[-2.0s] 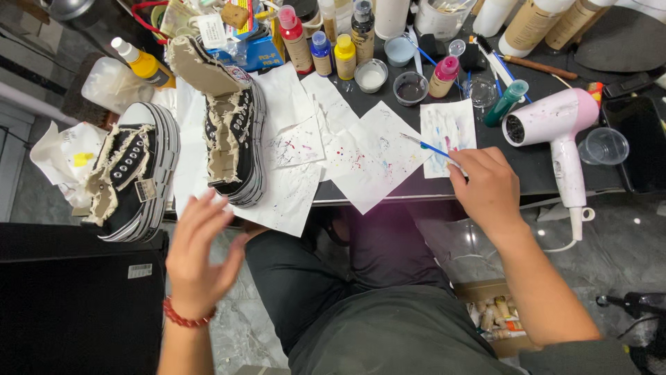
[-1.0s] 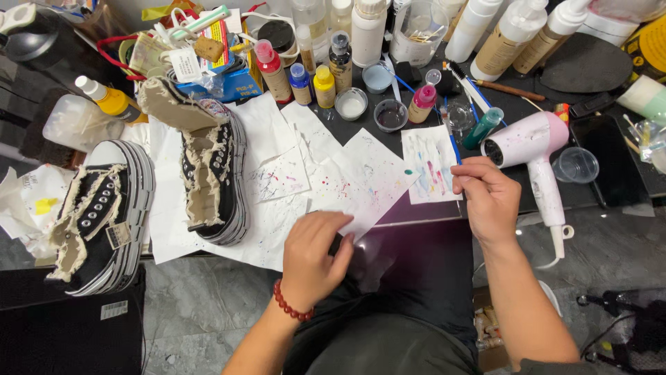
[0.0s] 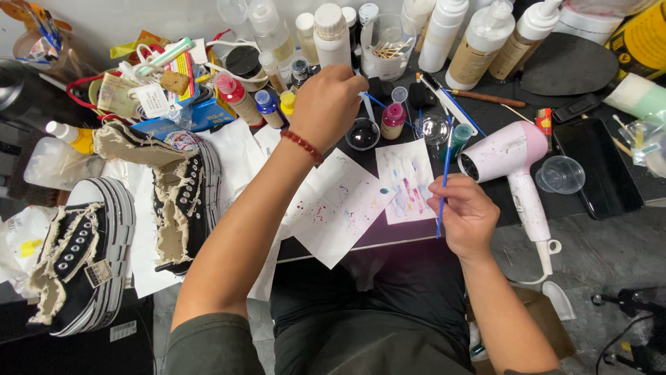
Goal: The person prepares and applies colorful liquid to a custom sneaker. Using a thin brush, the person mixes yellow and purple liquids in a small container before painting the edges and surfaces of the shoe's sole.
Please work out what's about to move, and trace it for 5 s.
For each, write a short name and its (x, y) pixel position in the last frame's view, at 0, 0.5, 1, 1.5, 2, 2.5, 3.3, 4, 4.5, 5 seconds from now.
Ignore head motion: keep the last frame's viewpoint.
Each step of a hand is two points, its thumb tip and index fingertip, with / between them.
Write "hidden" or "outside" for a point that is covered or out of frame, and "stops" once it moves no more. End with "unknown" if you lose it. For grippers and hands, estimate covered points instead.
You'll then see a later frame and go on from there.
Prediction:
thin blue paintbrush: (445, 177) (442, 181) (437, 181) (442, 181) (441, 184) (442, 186) (438, 184) (447, 184) (454, 168) (363, 56)
small cup of light blue paint: (350, 97) (350, 97) (350, 97) (350, 97) (350, 97) (350, 97) (353, 95) (358, 106) (345, 110) (345, 110)
left hand: (353, 96)/(360, 94) (372, 98)/(378, 96) (391, 98)/(400, 99) (363, 72)/(375, 61) (356, 99)/(361, 77) (364, 165)/(373, 117) (351, 108)/(344, 72) (353, 114)/(347, 76) (332, 263)/(327, 260) (315, 274)/(305, 269)
right hand: (428, 202)/(437, 190) (425, 206)/(433, 196) (421, 206)/(429, 195) (424, 206)/(432, 198) (426, 207)/(433, 198) (427, 206)/(436, 198) (424, 207)/(431, 198) (435, 198)/(441, 196) (461, 186)/(458, 175) (361, 46)/(363, 56)

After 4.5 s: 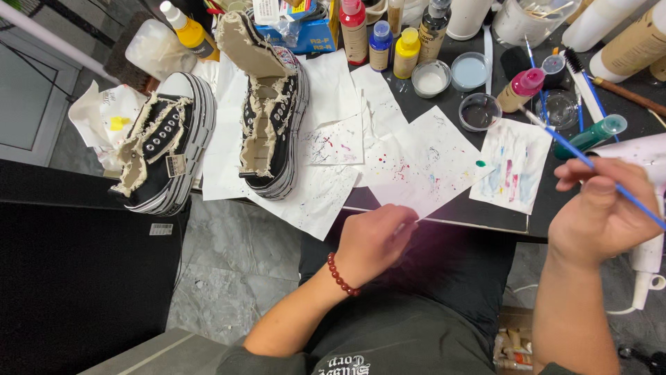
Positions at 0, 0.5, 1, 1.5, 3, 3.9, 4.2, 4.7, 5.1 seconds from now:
thin blue paintbrush: (591, 165) (543, 10) (487, 45) (482, 48) (493, 52) (484, 57) (487, 53) (490, 53) (500, 50)
left hand: (417, 225)/(415, 220) (391, 231)/(385, 222) (391, 209)/(384, 199) (383, 193)/(384, 186) (402, 190)/(401, 181) stops
right hand: (596, 185)/(588, 174) outside/(541, 6) (479, 27)/(486, 41) (471, 37)/(479, 49) (482, 38)/(485, 52) (481, 41)/(482, 49) (480, 39)/(482, 49) (481, 39)/(486, 45) (495, 39)/(501, 41)

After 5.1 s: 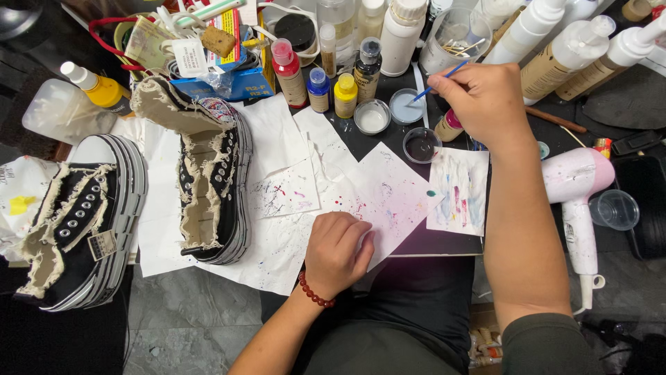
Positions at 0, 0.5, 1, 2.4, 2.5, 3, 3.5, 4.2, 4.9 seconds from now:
thin blue paintbrush: (437, 83) (447, 95) (425, 146) stops
paint-splattered white tissue with a teal dot: (380, 199) (380, 199) (380, 199) (380, 199) (380, 199) (380, 199) (369, 205) (359, 211) (362, 211)
left hand: (368, 234)/(367, 227) (369, 233)/(368, 227) (369, 234)/(368, 228) (360, 284)/(352, 268) (356, 279)/(348, 267) (355, 279)/(353, 263) (373, 266)/(374, 262) (388, 268)/(386, 265) (388, 271)/(390, 268)
right hand: (435, 79)/(439, 79) (458, 56)/(451, 56) (539, 72)/(482, 44) (366, 272)/(308, 226) (333, 284)/(293, 229) (414, 208)/(364, 165) (471, 191)/(417, 159) (469, 208)/(410, 174) (484, 211)/(427, 172)

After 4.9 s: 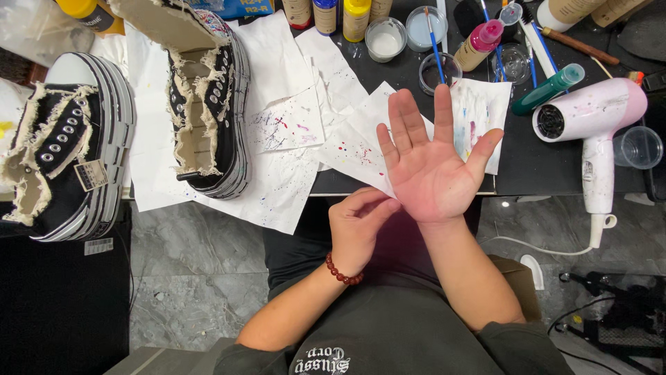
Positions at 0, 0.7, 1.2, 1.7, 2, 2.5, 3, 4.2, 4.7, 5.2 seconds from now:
paint-splattered white tissue with a teal dot: (366, 138) (365, 141) (365, 138) (366, 139) (365, 136) (371, 142) (356, 127) (359, 204) (353, 190) (352, 142)
left hand: (392, 201)/(394, 199) (381, 196)/(386, 195) (387, 191)/(385, 194) (381, 190)/(384, 188) (389, 184)/(386, 187) (354, 179)/(353, 196) (340, 155)/(349, 144) (405, 223)/(400, 204) (384, 227)/(377, 204) (320, 172)/(336, 133)
right hand: (501, 132)/(441, 89) (490, 123)/(436, 86) (498, 145)/(438, 100) (486, 118)/(436, 77) (489, 124)/(437, 82) (501, 126)/(446, 114) (517, 133)/(453, 141) (487, 179)/(443, 95) (495, 163)/(445, 93) (451, 192)/(468, 145)

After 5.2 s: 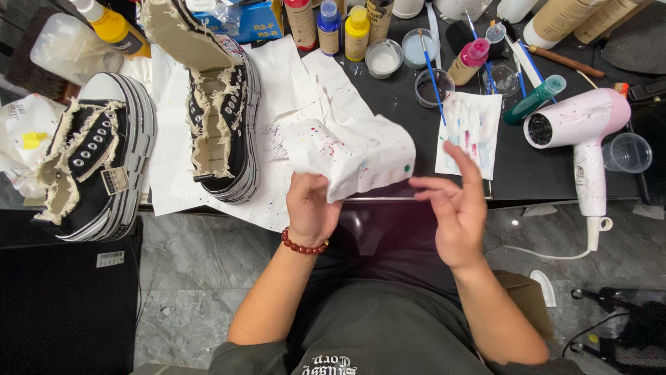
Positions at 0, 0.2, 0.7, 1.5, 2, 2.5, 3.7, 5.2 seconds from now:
thin blue paintbrush: (433, 79) (433, 79) (433, 79) (433, 79) (433, 79) (428, 74) (440, 4) (430, 6)
paint-splattered white tissue with a teal dot: (352, 154) (356, 161) (374, 148) stops
left hand: (322, 179)/(336, 145) (323, 184)/(343, 143) (328, 168)/(308, 133) (321, 172)/(320, 149) (322, 172)/(318, 153) (334, 269)/(342, 254) (319, 203)/(315, 188) (381, 240)/(383, 210)
right hand: (440, 192)/(455, 151) (436, 187)/(442, 151) (454, 163)/(441, 135) (421, 177)/(419, 155) (423, 176)/(421, 160) (459, 116)/(435, 99) outside outside/(429, 5)

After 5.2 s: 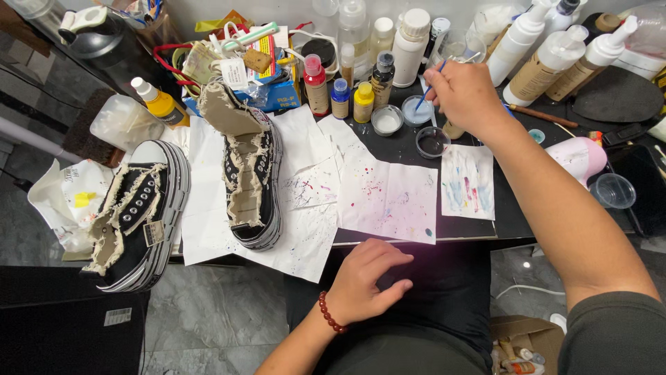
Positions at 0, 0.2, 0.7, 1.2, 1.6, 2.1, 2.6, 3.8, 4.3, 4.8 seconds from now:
thin blue paintbrush: (430, 85) (431, 85) (434, 83) (434, 86) (430, 91) (442, 78) (433, 81) (430, 94) (435, 89) (435, 83)
left hand: (410, 287)/(409, 258) (405, 274)/(405, 256) (388, 262)/(395, 247) stops
right hand: (429, 74)/(430, 86) (429, 73)/(430, 88) (432, 69)/(430, 79) (431, 77)/(431, 84) (431, 82)/(431, 88) (450, 62)/(445, 71) (436, 69)/(435, 76) (428, 85)/(429, 93) (433, 78)/(433, 86) (434, 75)/(434, 82)

